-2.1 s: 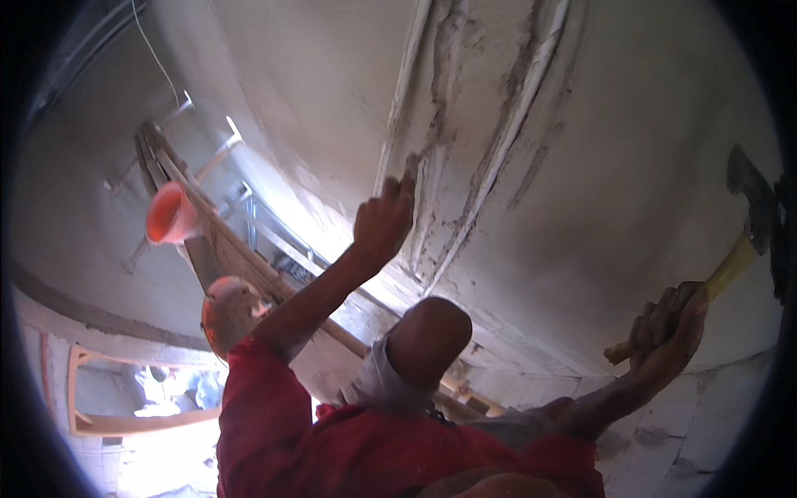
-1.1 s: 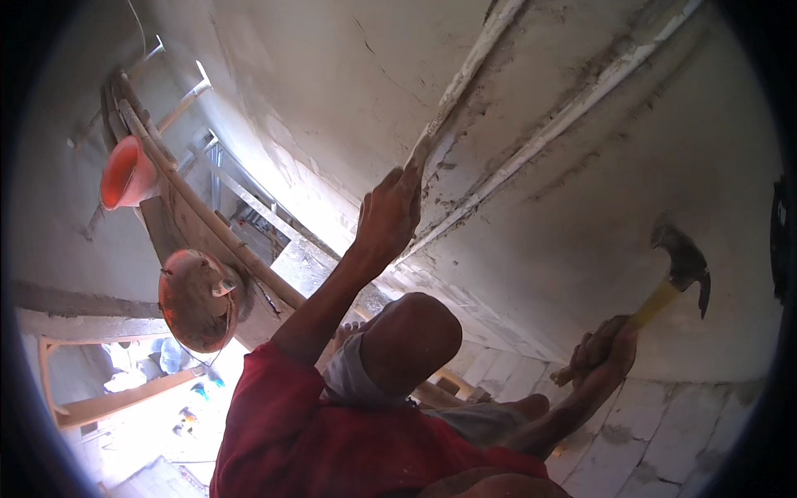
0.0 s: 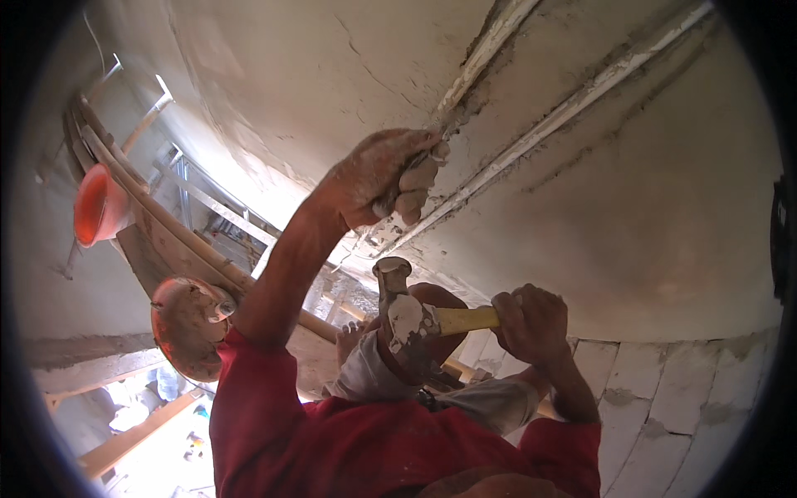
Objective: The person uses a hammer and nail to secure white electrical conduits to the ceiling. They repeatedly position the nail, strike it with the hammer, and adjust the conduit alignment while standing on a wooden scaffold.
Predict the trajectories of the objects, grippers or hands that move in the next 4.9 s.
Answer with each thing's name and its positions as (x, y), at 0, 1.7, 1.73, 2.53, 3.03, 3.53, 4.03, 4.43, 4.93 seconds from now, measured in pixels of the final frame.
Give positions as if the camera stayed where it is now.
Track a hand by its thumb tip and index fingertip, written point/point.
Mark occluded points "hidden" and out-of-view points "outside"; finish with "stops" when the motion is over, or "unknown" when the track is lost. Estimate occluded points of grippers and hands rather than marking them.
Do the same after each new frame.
claw hammer with yellow handle: (458, 320) (728, 220) (746, 257) (610, 185) (714, 250) (602, 307) (458, 314) (444, 316) (460, 313)
long steel nail: (411, 172) hidden hidden hidden (440, 195) (348, 242) (315, 252) (341, 196) (392, 219)
left hand: (431, 131)/(444, 155) (492, 57)/(509, 46) (496, 54)/(513, 43) (463, 90)/(490, 87) (439, 206)/(449, 211) (345, 261)/(340, 258) (327, 262)/(331, 277) (347, 216)/(356, 207) (388, 237)/(401, 243)
right hand: (489, 311)/(498, 297) (651, 243)/(644, 230) (665, 256)/(658, 238) (596, 212)/(593, 182) (686, 278)/(653, 293) (579, 319)/(572, 325) (463, 334)/(452, 344) (450, 347)/(446, 346) (455, 333)/(451, 344)

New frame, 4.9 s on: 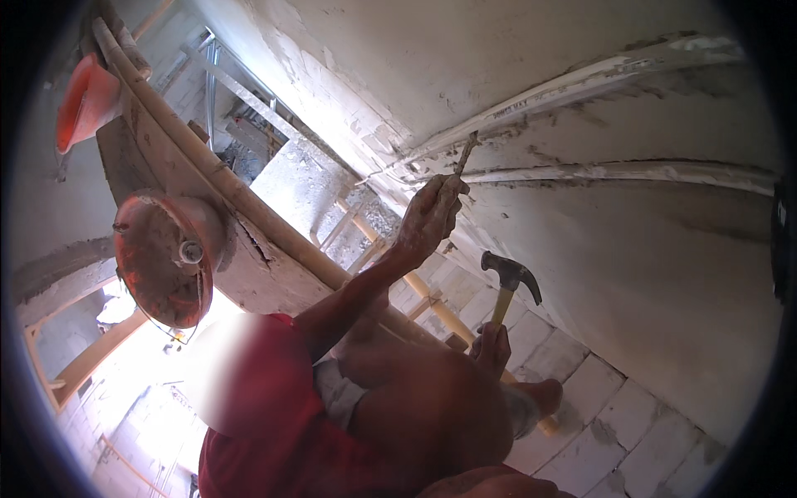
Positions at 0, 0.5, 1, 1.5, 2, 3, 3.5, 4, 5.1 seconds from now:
claw hammer with yellow handle: (503, 300) (480, 298) (484, 291) (483, 289) (477, 291) (470, 279) (482, 280) (501, 291) (682, 323)
long steel nail: (463, 159) (380, 118) (412, 68) (390, 36) (356, 72) (174, 72) (184, 69) (397, 123) (571, 132)
white conduit strip: (511, 108) (401, 80) (476, 22) outside (401, 37) (175, 26) (173, 25) (166, 101) (166, 101)
left hand: (453, 184)/(466, 195) (381, 117)/(398, 130) (405, 96)/(432, 95) (381, 79)/(404, 68) (357, 88)/(374, 85) (156, 65)/(166, 56) (162, 60)/(177, 58) (389, 148)/(410, 144) (548, 101)/(576, 120)
right hand: (491, 324)/(480, 332) (473, 321)/(464, 332) (476, 322)/(471, 321) (474, 322)/(477, 318) (474, 319)/(468, 331) (470, 313)/(465, 318) (471, 313)/(465, 313) (492, 320)/(488, 327) (649, 346)/(630, 347)

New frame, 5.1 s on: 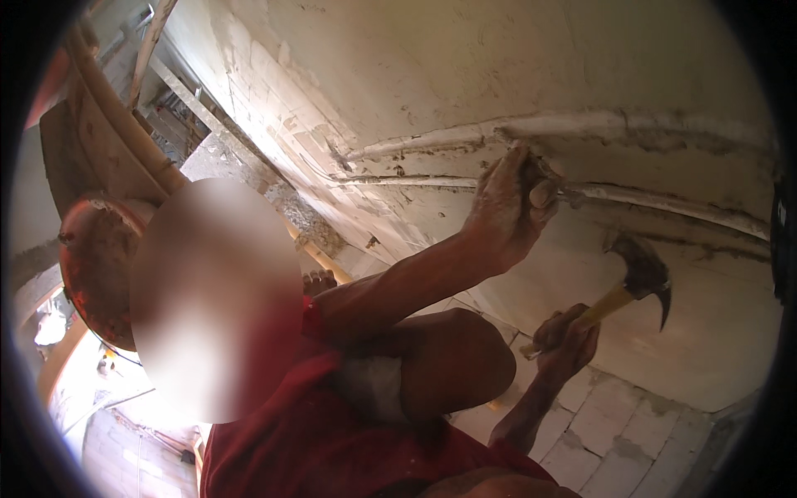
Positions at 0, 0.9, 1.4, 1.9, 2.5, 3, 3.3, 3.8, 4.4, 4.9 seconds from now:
claw hammer with yellow handle: (610, 303) (688, 308) (687, 348) (624, 270) (678, 314) (712, 346) (622, 242) (670, 295) (630, 328) (604, 263)
long steel nail: (538, 168) (532, 149) (540, 186) (562, 177) (556, 152) (551, 146) (515, 144) (534, 184) (531, 180) (520, 156)
left hand: (524, 142)/(543, 160) (514, 130)/(534, 137) (513, 140)/(529, 157) (525, 140)/(540, 151) (528, 129)/(549, 130) (525, 134)/(543, 138) (490, 130)/(506, 134) (506, 146)/(530, 168) (509, 143)/(527, 162) (508, 137)/(520, 148)
right hand: (587, 319)/(570, 322) (648, 312)/(630, 301) (654, 349)/(632, 332) (591, 288)/(581, 298) (628, 307)/(614, 300) (685, 330)/(655, 341) (608, 260)/(593, 267) (639, 300)/(614, 304) (579, 305)/(569, 305) (586, 283)/(575, 286)

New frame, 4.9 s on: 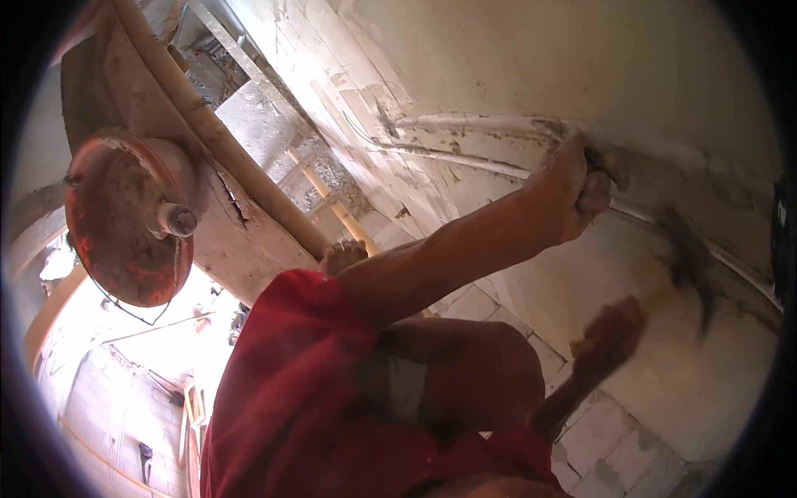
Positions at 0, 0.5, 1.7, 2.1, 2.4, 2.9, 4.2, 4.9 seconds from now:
claw hammer with yellow handle: (654, 295) (676, 362) (636, 359) (643, 362) (646, 368) (655, 370) (723, 429) hidden
long steel nail: (600, 166) (587, 176) (587, 227) (747, 198) (713, 180) hidden (753, 218) (755, 215)
left hand: (591, 142)/(604, 158) (569, 138)/(583, 159) (614, 226)/(571, 248) (758, 252)/(726, 195) (723, 176)/(735, 143) unknown
right hand: (635, 312)/(621, 310) (629, 332)/(615, 327) (618, 360)/(602, 353) (626, 366)/(611, 358) (633, 374)/(618, 362) (637, 376)/(624, 367) (707, 432)/(716, 402) (735, 382)/(732, 362)

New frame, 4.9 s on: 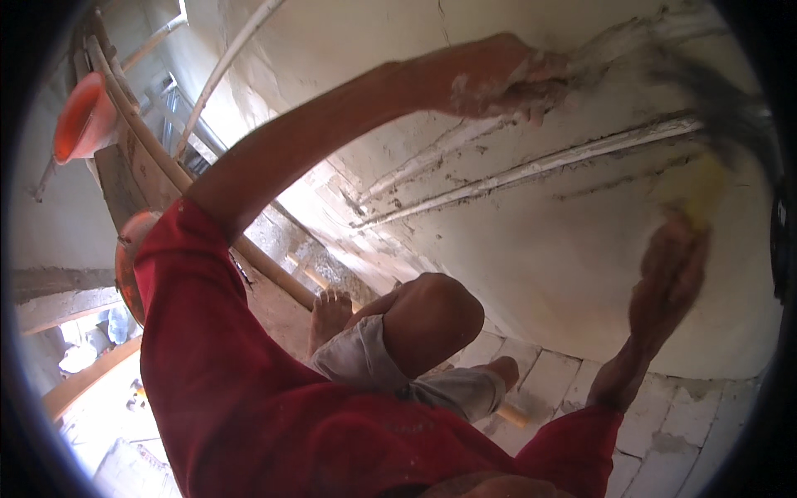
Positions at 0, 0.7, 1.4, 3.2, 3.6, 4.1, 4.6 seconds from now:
claw hammer with yellow handle: (700, 189) (662, 288) (648, 281) (718, 220) (717, 229) (718, 227) (660, 164)
long steel nail: (548, 85) (550, 81) (542, 71) (531, 76) (540, 76) (552, 79) (534, 90)
left hand: (546, 97)/(574, 74) (564, 94)/(569, 88) (549, 84)/(566, 82) (536, 55)/(518, 77) (549, 69)/(529, 74) (561, 86)/(543, 79) (542, 94)/(530, 87)
right hand: (674, 216)/(668, 210) (733, 244)/(712, 221) (679, 205)/(672, 204) (697, 232)/(672, 263) (695, 242)/(667, 269) (699, 239)/(672, 268) (650, 200)/(638, 200)

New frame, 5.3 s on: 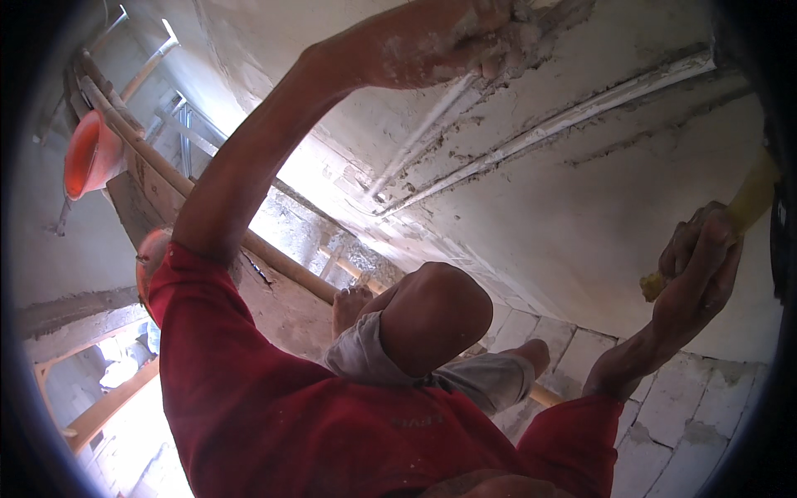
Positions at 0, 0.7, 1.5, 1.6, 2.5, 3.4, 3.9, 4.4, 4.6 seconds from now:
claw hammer with yellow handle: (752, 197) (763, 314) (683, 275) (646, 290) (606, 268) (533, 254) (552, 262) (550, 266) (555, 269)
long steel nail: (517, 25) (553, 76) (401, 81) (347, 145) (357, 184) hidden hidden hidden hidden
white conduit strip: (442, 110) (398, 91) (478, 86) (478, 86) (427, 139) (180, 83) (194, 97) (166, 96) (186, 93)
left hand: (524, 41)/(526, 46) (526, 103)/(540, 83) (365, 14)/(402, 27) (326, 76)/(352, 76) (413, 161)/(399, 146) (189, 134)/(179, 128) (197, 120)/(188, 127) (181, 123)/(171, 129) (191, 130)/(182, 140)
right hand: (727, 211)/(697, 236) (730, 319)/(703, 288) (650, 264)/(635, 269) (617, 274)/(613, 274) (586, 281)/(580, 279) (524, 273)/(520, 277) (536, 281)/(530, 283) (538, 284)/(528, 291) (538, 288)/(533, 288)

